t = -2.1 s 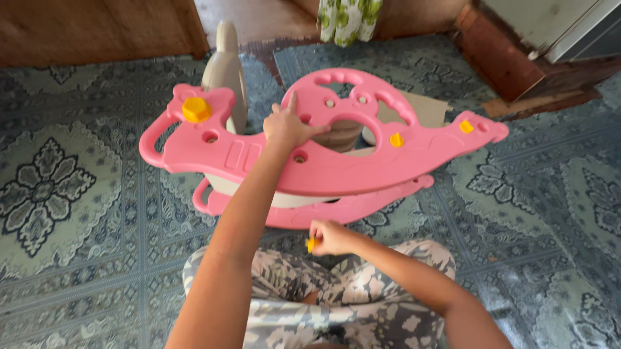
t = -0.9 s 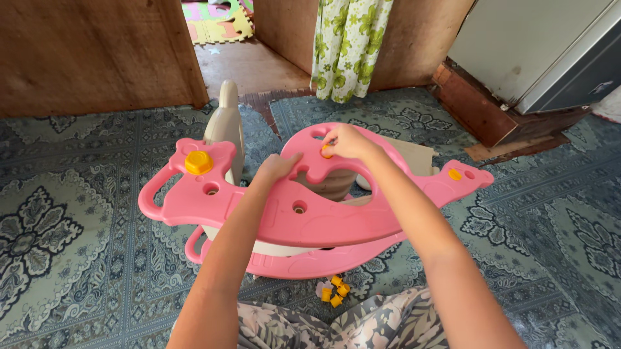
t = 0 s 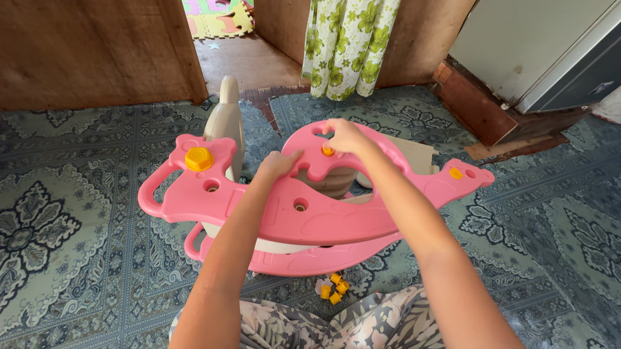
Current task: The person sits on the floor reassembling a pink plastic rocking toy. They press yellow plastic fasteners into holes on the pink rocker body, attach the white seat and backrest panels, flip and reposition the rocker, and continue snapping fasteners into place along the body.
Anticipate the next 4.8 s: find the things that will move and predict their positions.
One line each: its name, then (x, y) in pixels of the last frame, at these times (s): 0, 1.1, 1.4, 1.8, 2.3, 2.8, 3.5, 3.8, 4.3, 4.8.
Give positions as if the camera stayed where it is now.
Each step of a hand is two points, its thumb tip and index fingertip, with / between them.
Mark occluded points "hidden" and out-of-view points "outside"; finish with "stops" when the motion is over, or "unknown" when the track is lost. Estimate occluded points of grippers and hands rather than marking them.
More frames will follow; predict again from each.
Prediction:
left hand: (302, 152)/(291, 172) (301, 152)/(290, 173) (300, 151)/(291, 173) (300, 150)/(285, 167) (299, 151)/(287, 171) (298, 149)/(286, 170) (326, 177)/(305, 133) (321, 174)/(306, 134) (304, 147)/(306, 158) (304, 145)/(307, 155)
right hand: (326, 145)/(326, 135) (331, 150)/(329, 148) (323, 147)/(330, 142) (325, 143)/(330, 145) (329, 153)/(327, 147) (325, 151)/(330, 146) (328, 144)/(325, 143) (323, 144)/(327, 139) (345, 175)/(331, 137) (333, 163)/(325, 143)

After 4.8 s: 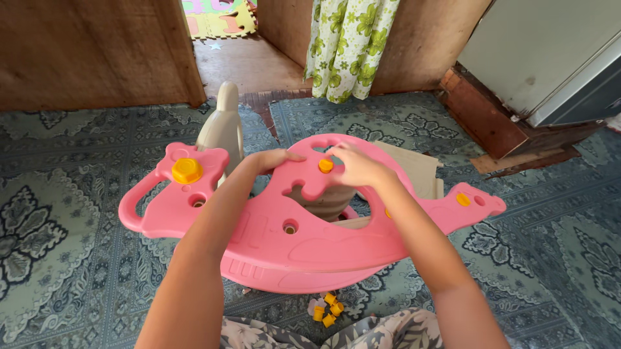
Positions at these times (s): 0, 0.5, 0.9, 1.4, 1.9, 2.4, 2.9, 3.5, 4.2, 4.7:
left hand: (303, 158)/(306, 167) (302, 154)/(304, 161) (303, 155)/(306, 163) (305, 157)/(302, 161) (305, 158)/(305, 166) (305, 158)/(305, 164) (304, 157)/(304, 166) (302, 152)/(299, 158) (323, 180)/(309, 142) (326, 189)/(307, 143)
right hand: (333, 179)/(325, 157) (330, 162)/(327, 162) (327, 160)/(329, 159) (327, 159)/(331, 160) (328, 170)/(328, 166) (325, 159)/(328, 161) (327, 164)/(334, 162) (329, 167)/(329, 160) (331, 161)/(330, 159) (323, 164)/(322, 163)

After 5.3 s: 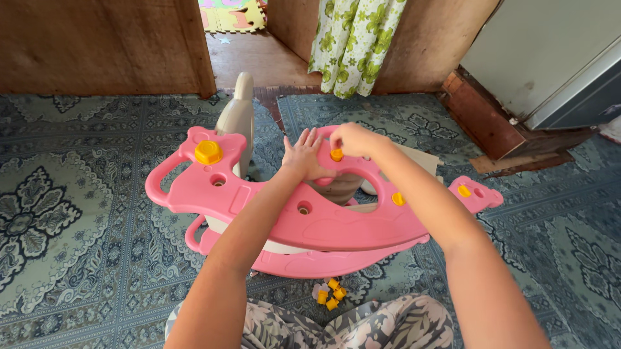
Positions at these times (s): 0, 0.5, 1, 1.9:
yellow plastic fastener: (337, 154) (337, 157) (337, 153) (370, 155)
left hand: (338, 178)/(319, 134) (335, 165)/(327, 136) unknown
right hand: (339, 146)/(339, 147) (340, 154)/(334, 152) (339, 159)/(337, 147) (374, 161)/(364, 152)

